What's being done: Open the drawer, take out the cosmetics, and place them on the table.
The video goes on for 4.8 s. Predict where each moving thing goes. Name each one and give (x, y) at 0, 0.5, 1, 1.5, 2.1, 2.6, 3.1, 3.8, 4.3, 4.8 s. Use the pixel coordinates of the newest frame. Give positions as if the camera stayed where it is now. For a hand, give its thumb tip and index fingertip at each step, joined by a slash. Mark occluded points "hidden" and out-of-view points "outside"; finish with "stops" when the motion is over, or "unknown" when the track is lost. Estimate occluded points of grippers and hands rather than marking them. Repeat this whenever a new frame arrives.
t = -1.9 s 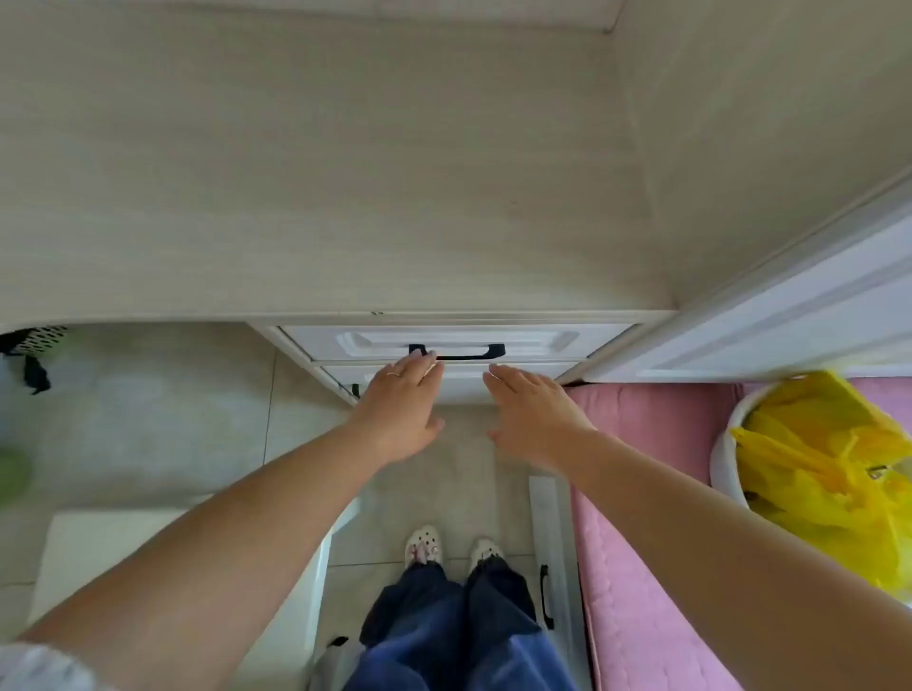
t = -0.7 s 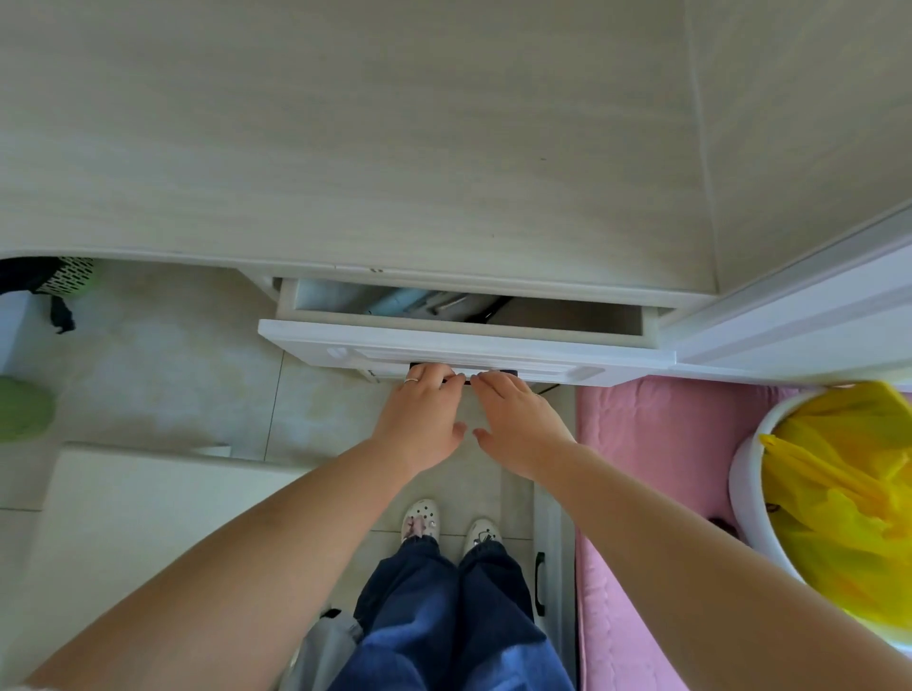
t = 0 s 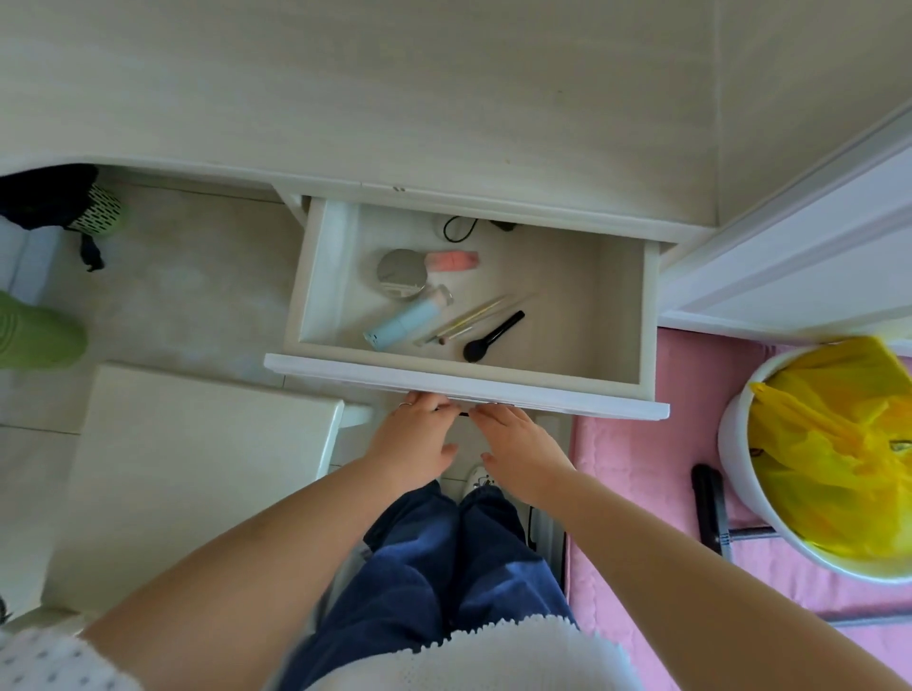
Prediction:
white drawer with black handle: (470, 316) (469, 336) (475, 323) stops
round clear powder jar: (402, 272) (402, 272) (402, 272) (402, 272) (404, 248) (331, 147) outside outside outside outside
coral pink lip gloss tube: (452, 261) (452, 261) (452, 261) (452, 261) (436, 248) (392, 155) outside outside outside outside
left hand: (458, 443)/(459, 404) (465, 475)/(463, 444) (417, 295)/(416, 283) (397, 302)/(415, 273) (397, 311)/(407, 277) (373, 252)/(349, 197) outside outside outside (173, 62)/(149, 25)
right hand: (487, 449)/(469, 402) (488, 472)/(465, 434) (498, 294)/(478, 283) (458, 284)/(444, 266) (470, 293)/(461, 287) (415, 249)/(421, 250) outside outside outside (222, 7)/outside

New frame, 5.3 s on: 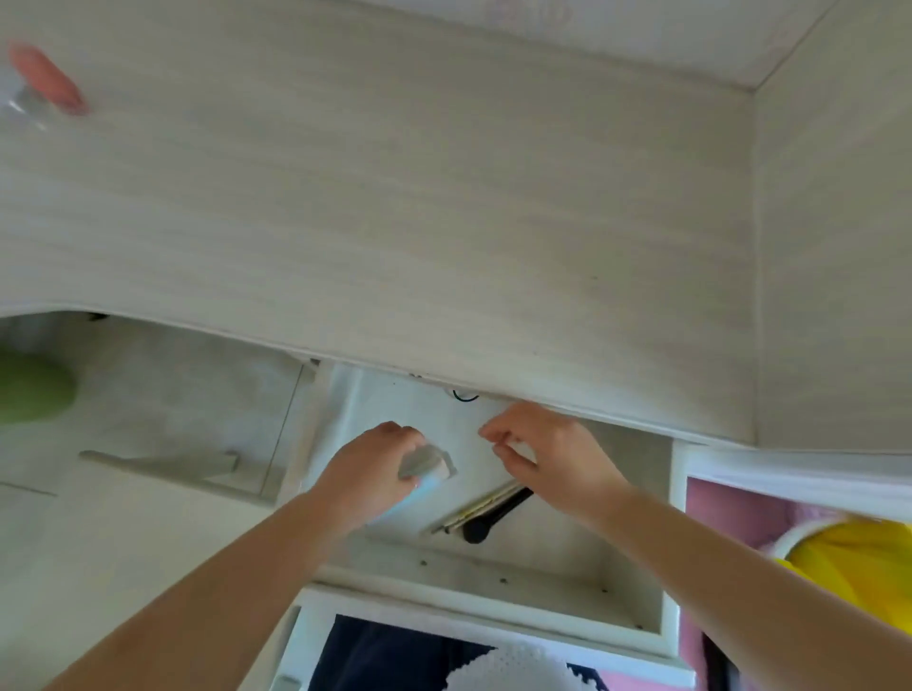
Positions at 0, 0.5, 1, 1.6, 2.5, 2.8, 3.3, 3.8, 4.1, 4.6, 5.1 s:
light blue cosmetic bottle: (423, 476) (422, 483) (420, 486) (346, 475) (163, 97) (155, 57) (153, 63) (131, 28) (136, 37) stops
slim yellow cosmetic pencil: (477, 504) (477, 504) (455, 506) (479, 471) (205, 1) outside (186, 20) (221, 80) stops
left hand: (422, 473)/(426, 436) (418, 497)/(413, 461) (416, 494)/(407, 470) (365, 468)/(370, 454) (156, 109)/(157, 37) (145, 72)/(126, 20) (160, 77)/(139, 24) (134, 35)/(145, 46) (167, 67)/(139, 41) (184, 156)/(118, 82) (432, 418)/(447, 369)
right hand: (501, 445)/(482, 434) (511, 497)/(493, 492) (503, 492)/(483, 477) (505, 479)/(492, 466) (226, 82)/(210, 52) (231, 60)/(221, 38) (184, 59)/(183, 46) (220, 83)/(221, 78) (227, 85)/(230, 76) (256, 100)/(255, 45) (535, 401)/(515, 384)

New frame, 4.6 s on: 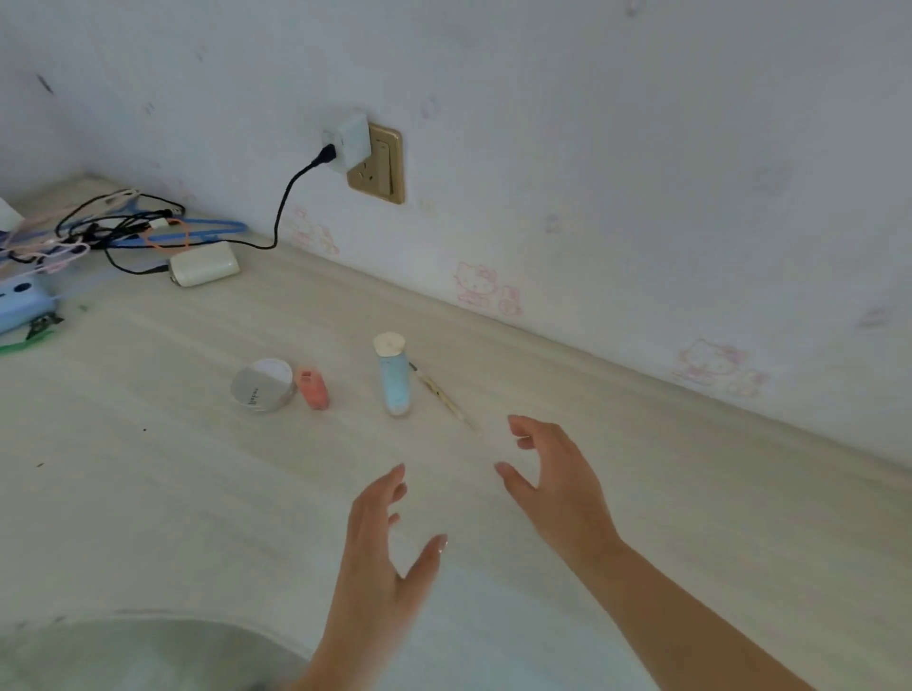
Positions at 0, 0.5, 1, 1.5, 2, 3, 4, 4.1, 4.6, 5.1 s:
thin pale makeup brush: outside outside outside outside outside (505, 469) (516, 446) stops
black makeup brush: outside outside outside outside outside (556, 450) (550, 443) stops
left hand: (443, 543)/(406, 464) outside outside outside outside (513, 454)/(506, 459) outside outside outside outside
right hand: (496, 466)/(505, 419) outside outside outside outside (554, 462)/(554, 464) outside outside outside outside

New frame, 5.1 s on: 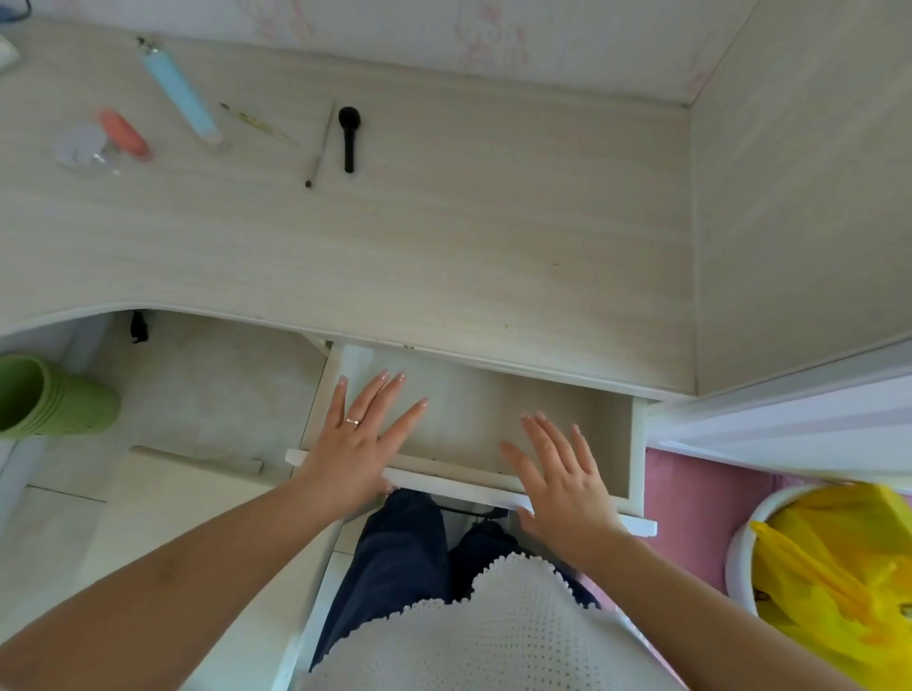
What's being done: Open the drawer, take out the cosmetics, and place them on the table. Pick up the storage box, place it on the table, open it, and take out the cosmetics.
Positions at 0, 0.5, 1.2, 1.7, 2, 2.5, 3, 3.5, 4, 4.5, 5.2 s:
white drawer with black handle: (477, 435) (483, 398) (483, 388) (391, 446) stops
left hand: (383, 510)/(413, 399) (410, 397)/(424, 307) (402, 363)/(420, 300) (406, 363)/(407, 342) (257, 474)/(250, 453) unknown
right hand: (526, 534)/(515, 452) (533, 427)/(548, 337) (582, 385)/(550, 323) (515, 358)/(524, 310) (328, 425)/(305, 412) outside unknown

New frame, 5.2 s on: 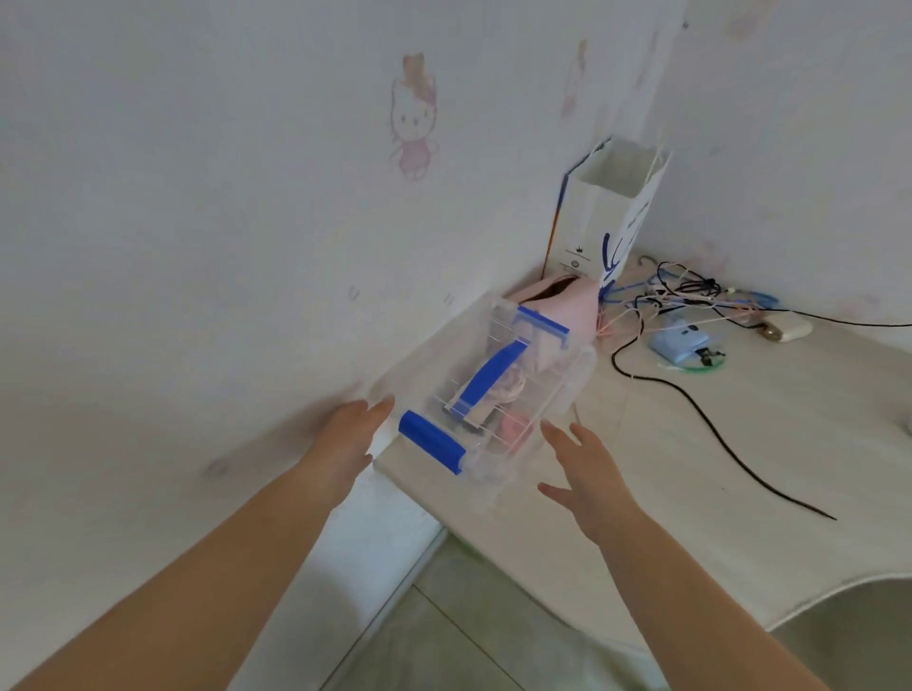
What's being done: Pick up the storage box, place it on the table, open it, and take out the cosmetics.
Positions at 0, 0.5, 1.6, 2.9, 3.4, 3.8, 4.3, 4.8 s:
clear storage box with blue latches: (493, 406) (491, 411) outside hidden hidden hidden outside outside
clear box lid with blue handle: (489, 379) (491, 380) outside hidden hidden hidden hidden outside
left hand: (393, 393)/(366, 398) (415, 403)/(402, 408) outside unknown
right hand: (541, 419)/(567, 421) (530, 410)/(530, 416) unknown

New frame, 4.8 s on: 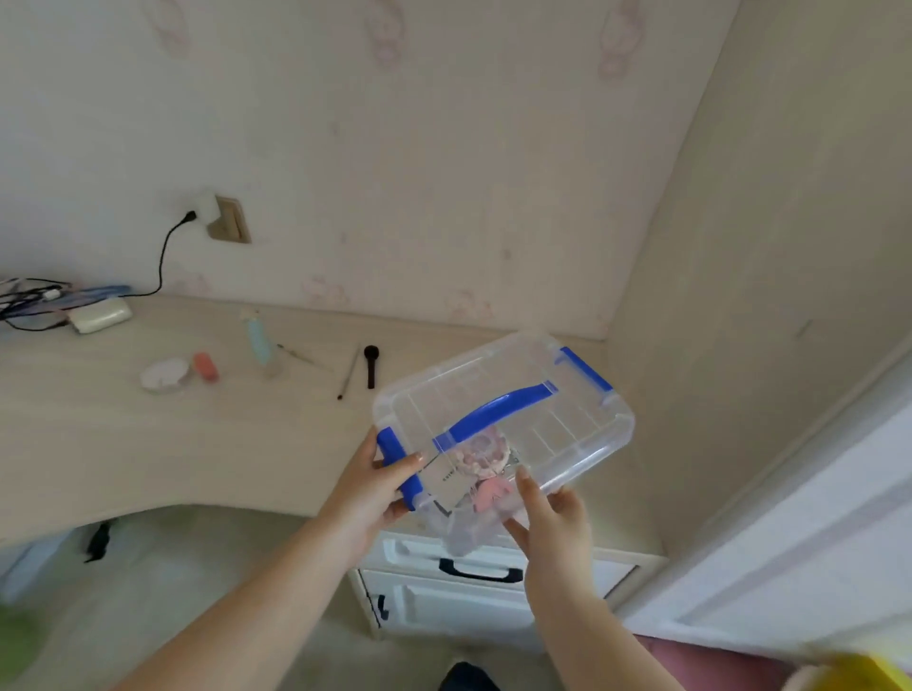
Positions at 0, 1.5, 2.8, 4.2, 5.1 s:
clear storage box with blue latches: (499, 453) (497, 381) (499, 412) stops
clear box lid with blue handle: (497, 419) (499, 343) (499, 374) (519, 268) (498, 303)
left hand: (427, 455)/(418, 434) (430, 329)/(424, 330) (398, 360)/(413, 378) (428, 264)/(427, 269) (438, 288)/(435, 299)
right hand: (517, 470)/(518, 486) (577, 338)/(586, 345) (596, 378)/(580, 399) (590, 264)/(610, 250) (552, 297)/(575, 289)

